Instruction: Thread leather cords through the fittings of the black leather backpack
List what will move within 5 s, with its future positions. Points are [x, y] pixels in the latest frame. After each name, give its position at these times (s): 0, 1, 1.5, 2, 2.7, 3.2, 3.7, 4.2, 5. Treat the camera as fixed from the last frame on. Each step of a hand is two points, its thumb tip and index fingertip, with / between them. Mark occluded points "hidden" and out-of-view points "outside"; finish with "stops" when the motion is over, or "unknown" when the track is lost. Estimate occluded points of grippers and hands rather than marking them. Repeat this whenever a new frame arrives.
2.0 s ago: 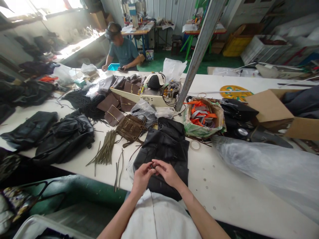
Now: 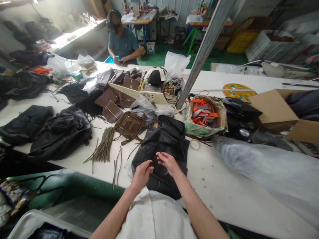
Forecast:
thin dark leather cord: [157, 158] [156, 148] [156, 147] [156, 148] [156, 148] [156, 149] [157, 147] [155, 149] [157, 157]
left hand: [151, 167]/[154, 162] [154, 150]/[158, 149] [155, 149]/[158, 149] [155, 149]/[156, 150] [155, 150]/[156, 151] [155, 149]/[156, 151] [156, 149]/[158, 148] stops
right hand: [159, 155]/[158, 154] [158, 143]/[157, 145] [158, 143]/[157, 145] [157, 144]/[158, 144] [157, 144]/[156, 145] [157, 145]/[157, 147] [157, 143]/[157, 144] [156, 145]/[156, 148] [158, 157]/[159, 161]

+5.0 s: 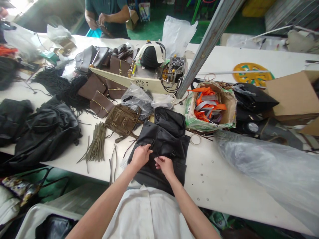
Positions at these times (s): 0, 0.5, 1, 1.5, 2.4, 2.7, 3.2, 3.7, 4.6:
left hand: [151, 150]/[151, 148] [151, 152]/[152, 150] [152, 152]/[153, 153] [150, 153]/[154, 154] [149, 154]/[152, 154] [149, 154]/[152, 154] [150, 153]/[151, 154] [149, 152]/[150, 154] [151, 151]/[150, 157]
right hand: [155, 157]/[156, 160] [156, 148]/[156, 148] [156, 148]/[157, 148] [153, 150]/[155, 153] [153, 149]/[152, 153] [156, 149]/[155, 151] [153, 150]/[153, 151] [153, 150]/[152, 153] [151, 155]/[148, 151]

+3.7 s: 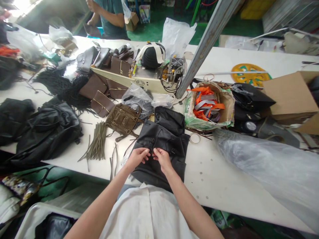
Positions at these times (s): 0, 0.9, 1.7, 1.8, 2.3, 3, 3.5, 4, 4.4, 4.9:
thin dark leather cord: [152, 154] [151, 152] [151, 152] [151, 152] [149, 152] [149, 152] [154, 149] [155, 148] [160, 138] [161, 151]
left hand: [150, 151]/[150, 153] [151, 149]/[150, 155] [149, 152]/[150, 155] [148, 152]/[150, 154] [144, 153]/[148, 156] [150, 156]/[147, 161] [135, 169]/[135, 176] [131, 188]/[131, 197] [147, 195]/[146, 203] [151, 190]/[151, 196]
right hand: [153, 149]/[153, 151] [151, 153]/[149, 149] [151, 154]/[149, 150] [152, 154]/[148, 150] [150, 154]/[147, 151] [152, 152]/[149, 150] [159, 143]/[155, 141] [161, 143]/[154, 141] [168, 128]/[160, 131] [164, 144]/[160, 141]

